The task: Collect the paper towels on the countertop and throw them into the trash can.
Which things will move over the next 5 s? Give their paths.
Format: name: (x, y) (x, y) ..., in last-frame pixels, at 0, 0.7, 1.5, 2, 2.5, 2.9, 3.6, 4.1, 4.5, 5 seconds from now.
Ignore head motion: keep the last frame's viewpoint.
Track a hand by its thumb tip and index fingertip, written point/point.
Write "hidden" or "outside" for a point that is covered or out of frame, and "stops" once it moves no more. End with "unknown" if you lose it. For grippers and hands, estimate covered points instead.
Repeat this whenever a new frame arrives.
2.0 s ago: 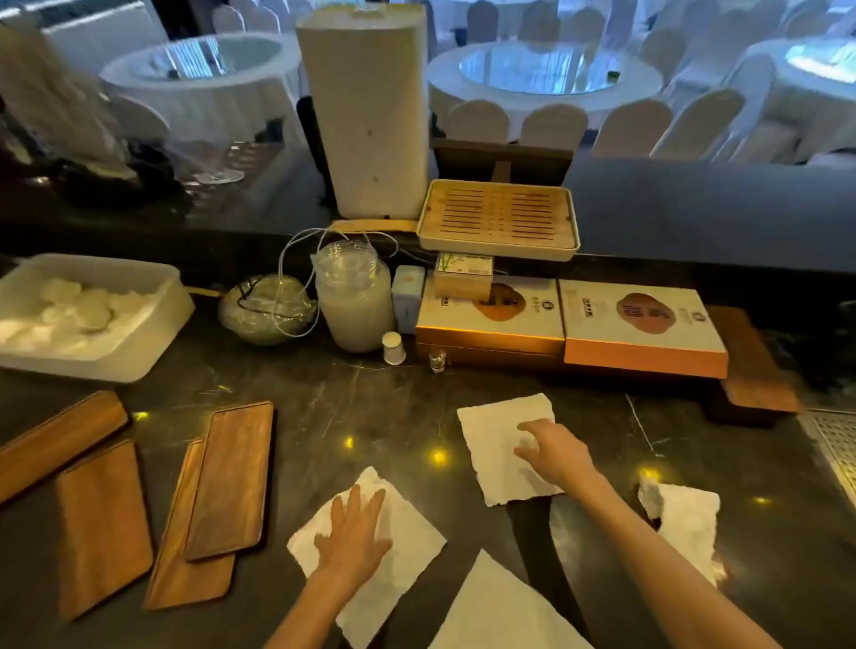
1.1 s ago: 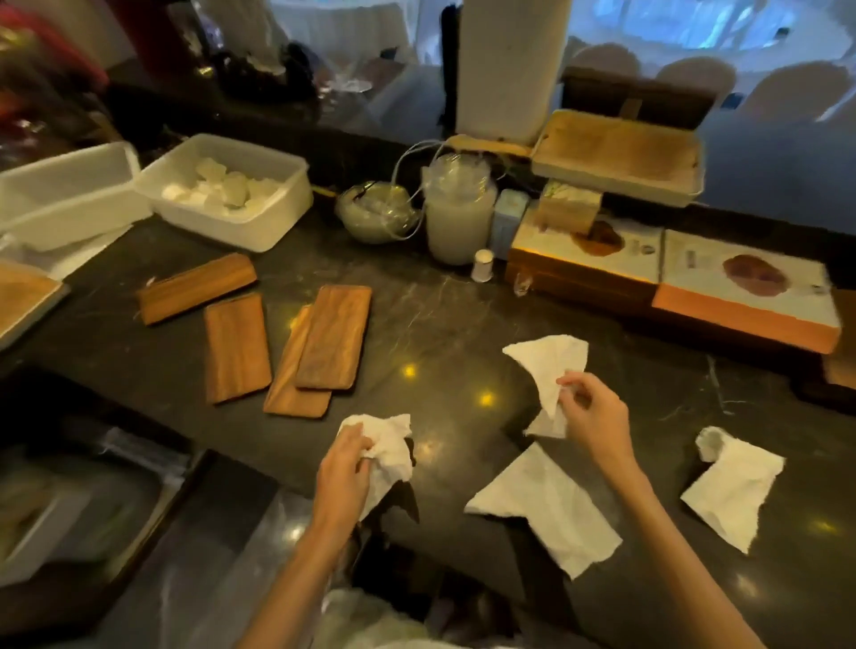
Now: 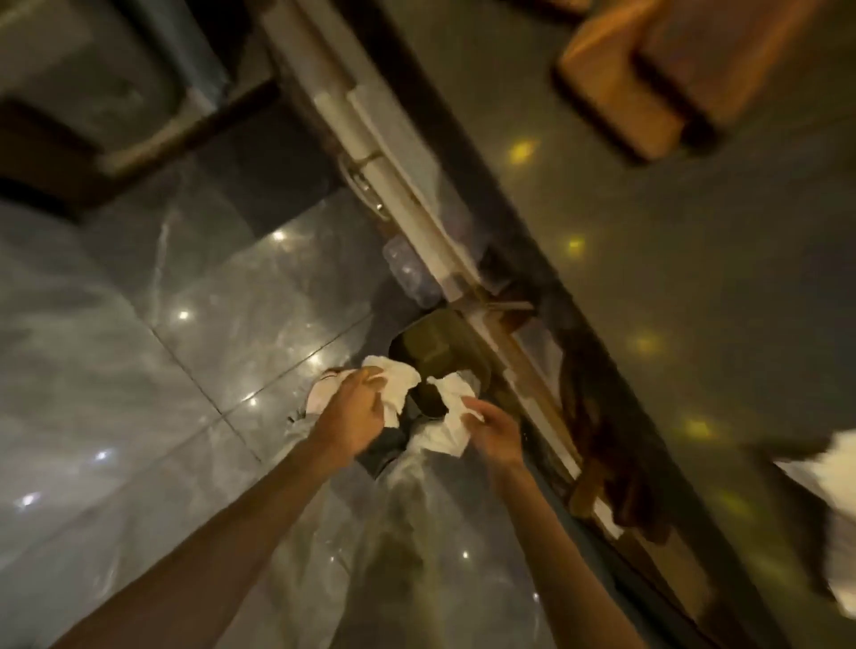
white paper towel: (391, 384) (424, 347) (429, 353) stops
white paper towel: (449, 416) (449, 368) hidden hidden hidden hidden hidden hidden hidden hidden
white paper towel: (833, 498) (833, 498) (833, 498) (833, 498) (833, 498) (850, 519) (705, 445) (403, 411) (373, 395) (406, 390)
white paper towel: outside outside outside outside outside outside (785, 470) (518, 447) (442, 451) (450, 374)
left hand: (380, 391)/(388, 378) (440, 377)/(434, 356) (360, 371)/(367, 340) (439, 475)/(451, 418) outside outside (827, 479)/(847, 472) (378, 458)/(426, 443) (343, 413)/(347, 392) (390, 378)/(395, 371)
right hand: (468, 424)/(466, 413) (448, 377)/(456, 359) (413, 373)/(425, 356) (495, 514)/(514, 463) outside outside outside (634, 536)/(653, 502) (470, 437)/(450, 421) (445, 366)/(437, 364)

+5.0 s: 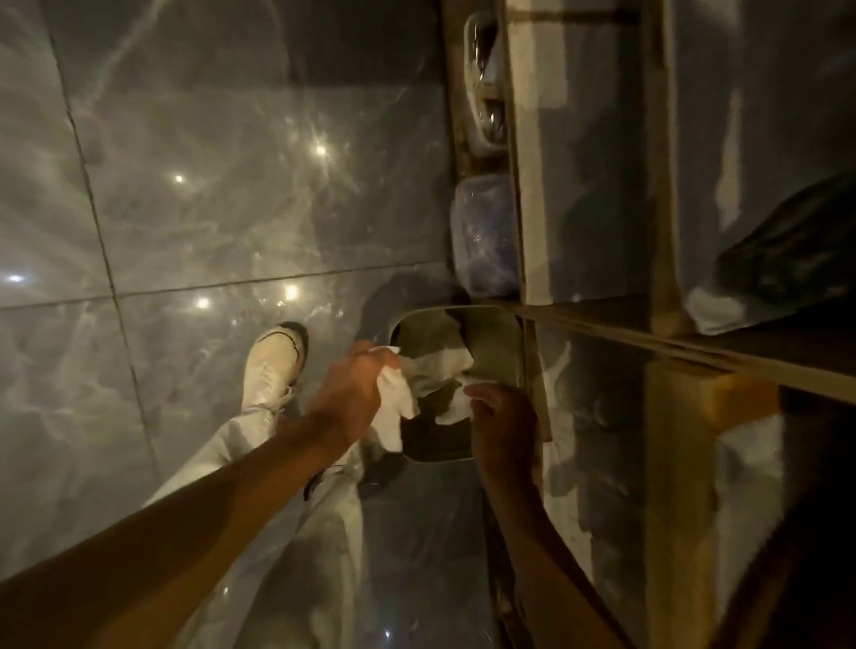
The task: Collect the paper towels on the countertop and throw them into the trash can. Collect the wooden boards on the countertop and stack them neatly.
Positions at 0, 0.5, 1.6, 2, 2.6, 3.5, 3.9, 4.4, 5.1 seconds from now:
white paper towel: (391, 399) (451, 346) hidden hidden hidden hidden hidden hidden hidden
white paper towel: (457, 403) (480, 398) hidden hidden hidden hidden hidden hidden hidden
left hand: (383, 375)/(395, 366) (443, 383)/(451, 351) unknown
right hand: (477, 399)/(465, 387) (439, 430)/(441, 395) unknown

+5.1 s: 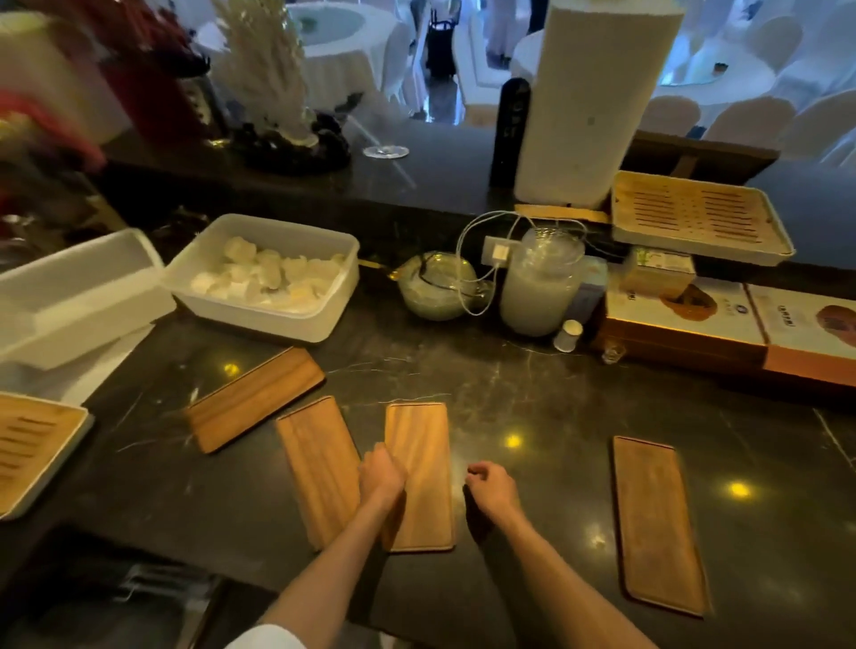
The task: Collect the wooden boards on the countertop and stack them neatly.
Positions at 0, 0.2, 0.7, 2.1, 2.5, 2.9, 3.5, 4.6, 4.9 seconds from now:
light striped wooden board: (419, 475) (421, 476) (561, 489) (648, 521) (650, 522) (664, 513) stops
brown wooden board: (322, 468) (322, 468) (322, 468) (322, 468) (322, 468) (322, 468) (328, 470) (659, 504) (674, 525)
left hand: (390, 456)/(388, 454) (396, 465)/(391, 455) (545, 477)/(534, 462) (650, 543)/(636, 528) (653, 555)/(634, 527) (583, 509)/(574, 499) (279, 488)/(281, 486) (616, 512)/(619, 503) (639, 531)/(647, 524)
right hand: (471, 480)/(469, 471) (449, 488)/(449, 478) (602, 514)/(604, 499) (707, 555)/(692, 557) (698, 567)/(685, 563) (700, 528)/(695, 523) (377, 468)/(376, 465) (706, 556)/(700, 538) (718, 578)/(715, 562)

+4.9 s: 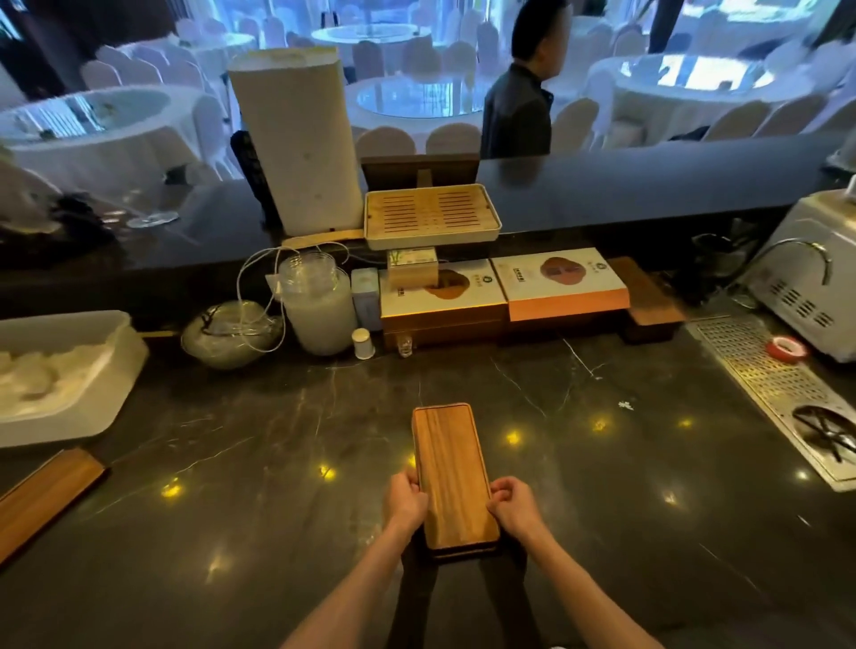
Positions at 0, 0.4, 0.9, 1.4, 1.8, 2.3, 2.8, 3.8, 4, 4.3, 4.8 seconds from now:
brown wooden board: (453, 476) (455, 479) (456, 477) (456, 477) (455, 475) (429, 479) (429, 479) (429, 479) (429, 479) (429, 479) hidden
brown wooden board: (40, 499) (40, 499) (40, 499) (40, 499) (40, 499) (40, 499) (18, 520) (339, 396) (427, 429) (461, 471) (455, 483)
left hand: (426, 494)/(426, 485) (430, 497)/(423, 490) (438, 494)/(438, 484) (439, 503)/(435, 485) (434, 489)/(434, 488) (70, 476)/(91, 488) outside (309, 412)/(307, 405) (397, 433)/(398, 418) (435, 464)/(423, 451) (443, 495)/(420, 460)
right hand: (496, 507)/(490, 494) (490, 510)/(490, 497) (471, 497)/(485, 464) (476, 504)/(486, 465) (482, 490)/(478, 468) (212, 399)/(219, 403) (20, 463)/(42, 457) (360, 450)/(378, 424) (445, 454)/(456, 439) (490, 474)/(490, 456) (483, 483)/(480, 468)

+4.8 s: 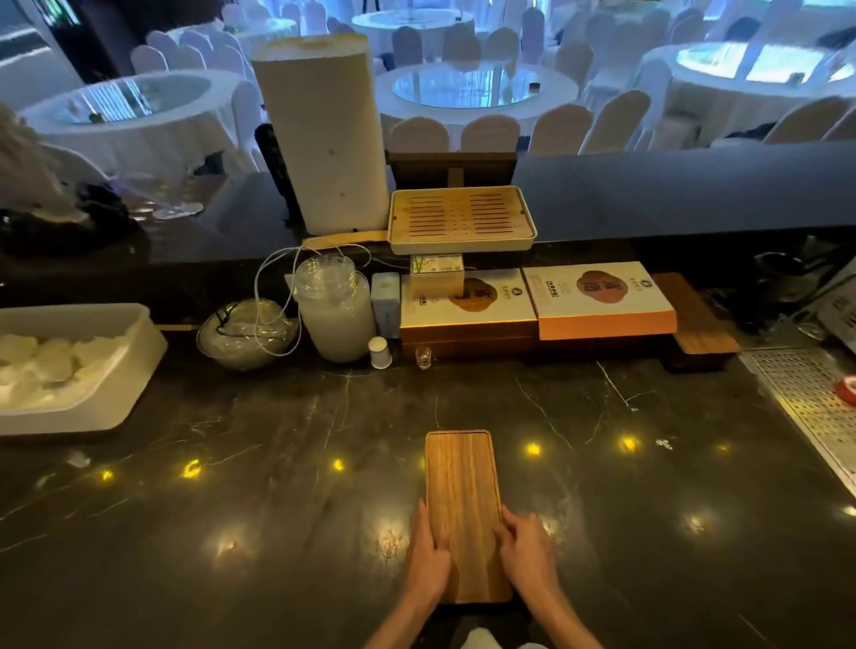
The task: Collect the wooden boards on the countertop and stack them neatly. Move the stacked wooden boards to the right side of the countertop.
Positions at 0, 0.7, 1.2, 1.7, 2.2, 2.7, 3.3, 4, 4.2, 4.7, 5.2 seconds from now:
dark wooden board: hidden hidden (466, 401) (475, 434) (478, 454) (488, 460) (481, 453) (477, 417) hidden hidden hidden
light striped wooden board: hidden hidden (468, 409) (475, 442) (479, 464) (490, 470) (481, 463) hidden hidden hidden hidden
brown wooden board: hidden hidden (468, 414) (476, 448) (478, 472) (488, 480) (483, 473) hidden hidden hidden hidden
brown wooden board: (467, 515) (466, 516) (472, 476) (477, 495) (478, 508) (489, 521) (480, 521) (490, 529) (548, 570) outside outside
left hand: (453, 535)/(431, 491) (436, 493)/(422, 486) (443, 490)/(431, 450) (466, 479)/(437, 438) (449, 446)/(453, 453) (438, 458)/(464, 460) (422, 482)/(457, 478) (422, 533)/(440, 541) (550, 639)/(525, 615) outside outside
right hand: (498, 523)/(496, 505) (484, 500)/(490, 489) (492, 484)/(501, 446) (489, 508)/(499, 458) (505, 445)/(493, 445) (539, 450)/(497, 456) (520, 486)/(499, 490) (517, 522)/(513, 494) (573, 563)/(562, 536) outside/(808, 621) outside

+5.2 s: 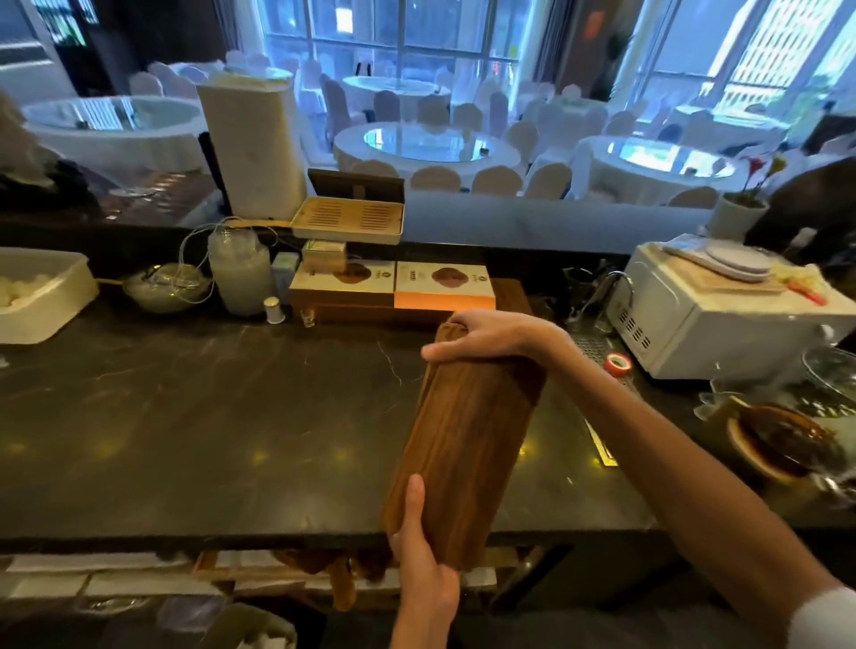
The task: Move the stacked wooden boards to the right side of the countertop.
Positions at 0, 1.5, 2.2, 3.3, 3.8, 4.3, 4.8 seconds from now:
brown wooden board: (465, 442) (547, 311) (525, 322) (515, 295) stops
left hand: (430, 478)/(405, 483) (559, 312)/(531, 308) (519, 320)/(509, 331) (495, 317)/(513, 322) unknown
right hand: (420, 350)/(437, 335) (554, 311)/(565, 303) (531, 323)/(541, 315) (522, 275)/(513, 289) (521, 292)/(520, 297) (526, 295)/(534, 296) (519, 324)/(530, 308)

